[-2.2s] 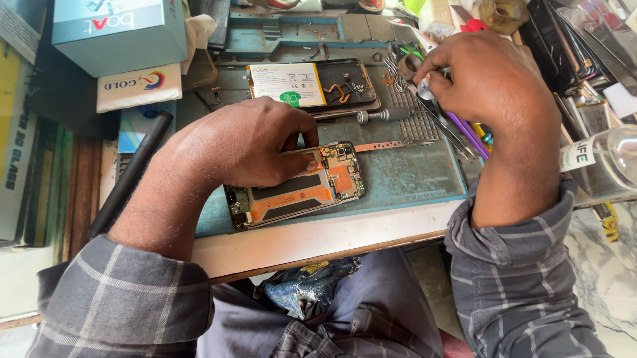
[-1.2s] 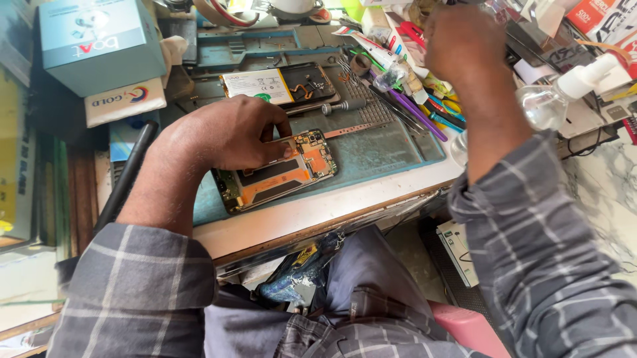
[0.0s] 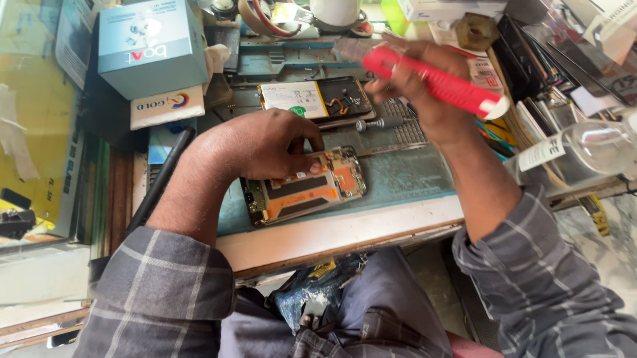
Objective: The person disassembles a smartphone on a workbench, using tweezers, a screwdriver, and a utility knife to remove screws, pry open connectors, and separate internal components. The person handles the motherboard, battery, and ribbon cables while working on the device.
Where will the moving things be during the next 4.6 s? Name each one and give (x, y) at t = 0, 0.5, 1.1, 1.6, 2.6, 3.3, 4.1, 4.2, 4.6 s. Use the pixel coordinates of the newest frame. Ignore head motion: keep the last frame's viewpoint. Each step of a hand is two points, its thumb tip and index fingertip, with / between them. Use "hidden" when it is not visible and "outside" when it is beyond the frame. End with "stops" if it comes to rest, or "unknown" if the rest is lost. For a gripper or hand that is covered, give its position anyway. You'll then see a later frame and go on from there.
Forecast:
red utility knife: (428, 80) (449, 88) (433, 149) (429, 159) (431, 149) (418, 160) (414, 100) (409, 98) (404, 96)
right hand: (402, 78)/(390, 49) (453, 76)/(423, 76) (374, 160)/(381, 142) (363, 164)/(368, 153) (365, 158)/(367, 150) (356, 162)/(356, 153) (360, 143)/(363, 134) stops

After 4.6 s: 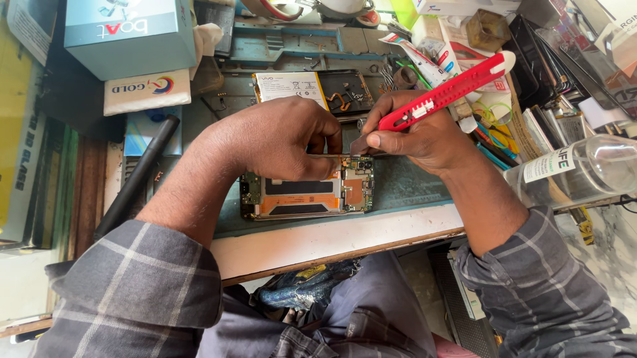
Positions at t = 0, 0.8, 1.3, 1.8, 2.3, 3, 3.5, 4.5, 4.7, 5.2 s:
red utility knife: (438, 98) (430, 92) (446, 98) (447, 96) (454, 97) (491, 144) (505, 151) (473, 158) stops
left hand: (334, 173)/(331, 162) (329, 187)/(326, 154) (330, 186)/(329, 153) (331, 185)/(335, 151) (331, 187)/(333, 151) (329, 186)/(321, 153) stops
right hand: (373, 142)/(372, 132) (374, 140)/(373, 129) (373, 143)/(374, 132) (370, 143)/(370, 132) (371, 140)/(370, 131) (439, 163)/(470, 115) (453, 154)/(478, 107) (437, 154)/(444, 132) (431, 155)/(438, 132) (432, 156)/(439, 136)

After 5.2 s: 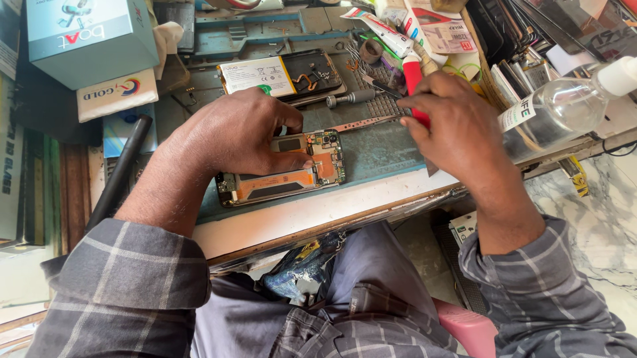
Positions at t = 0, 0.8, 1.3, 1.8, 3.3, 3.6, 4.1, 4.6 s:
silver perforated tweezers: (362, 123) (412, 118) (403, 201) (395, 218) (396, 213) (380, 234) (356, 242) (364, 237)
right hand: (403, 123)/(407, 102) (401, 137)/(397, 110) (368, 195)/(380, 186) (356, 203)/(372, 193) (359, 204)/(366, 190) (347, 214)/(351, 190) (342, 234)/(337, 204) (349, 229)/(334, 211)

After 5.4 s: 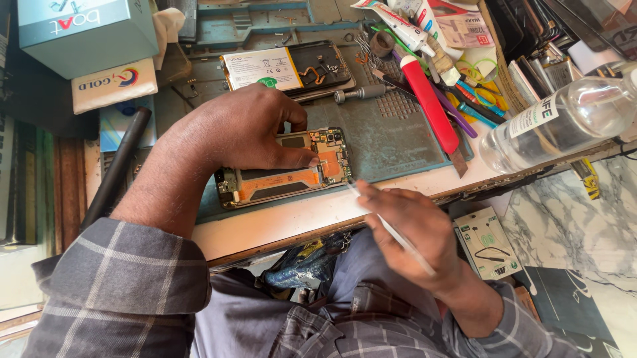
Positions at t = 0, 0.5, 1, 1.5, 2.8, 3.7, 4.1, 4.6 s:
silver perforated tweezers: (392, 230) (395, 220) (392, 225) (409, 208) (415, 193) (415, 195) (393, 221) (412, 204)
right hand: (369, 218)/(362, 197) (368, 208)/(366, 196) (368, 212)/(363, 202) (382, 202)/(388, 187) (373, 188)/(380, 177) (374, 193)/(373, 179) (361, 201)/(371, 199) (372, 195)/(374, 183)

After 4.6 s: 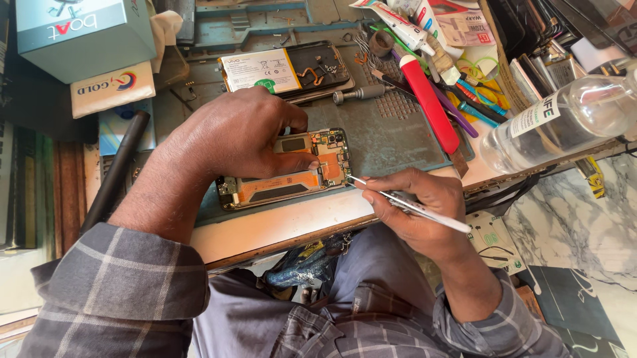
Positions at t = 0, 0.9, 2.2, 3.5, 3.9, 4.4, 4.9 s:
silver perforated tweezers: (410, 205) (390, 226) (421, 195) (378, 216) (429, 188) (427, 189) (425, 201)
left hand: (305, 166)/(297, 132) (303, 164)/(295, 133) (311, 170)/(296, 142) (312, 170)/(292, 145) (313, 169)/(298, 140) (316, 172)/(296, 142) (315, 171)/(301, 141)
right hand: (370, 197)/(372, 185) (354, 205)/(363, 199) (388, 196)/(386, 174) (346, 216)/(349, 207) (410, 179)/(402, 155) (401, 188)/(401, 169) (388, 196)/(392, 185)

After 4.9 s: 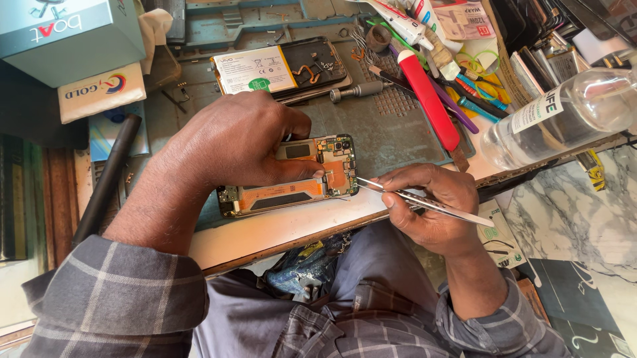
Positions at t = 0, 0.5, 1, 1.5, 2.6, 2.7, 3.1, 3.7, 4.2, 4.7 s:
red utility knife: (430, 105) (430, 105) (430, 105) (430, 105) (430, 105) (430, 105) (430, 105) (430, 105) (415, 95) (535, 68)
silver perforated tweezers: (425, 202) (418, 199) (414, 200) (399, 222) (419, 138) (425, 120) (414, 108) (424, 81) (406, 129) (406, 129)
right hand: (386, 197)/(391, 185) (380, 194)/(389, 183) (375, 194)/(386, 184) (362, 205)/(378, 198) (386, 141)/(389, 127) (382, 128)/(388, 113) (371, 120)/(384, 99) (399, 94)/(421, 88) (410, 109)/(431, 86) (509, 82)/(501, 63)

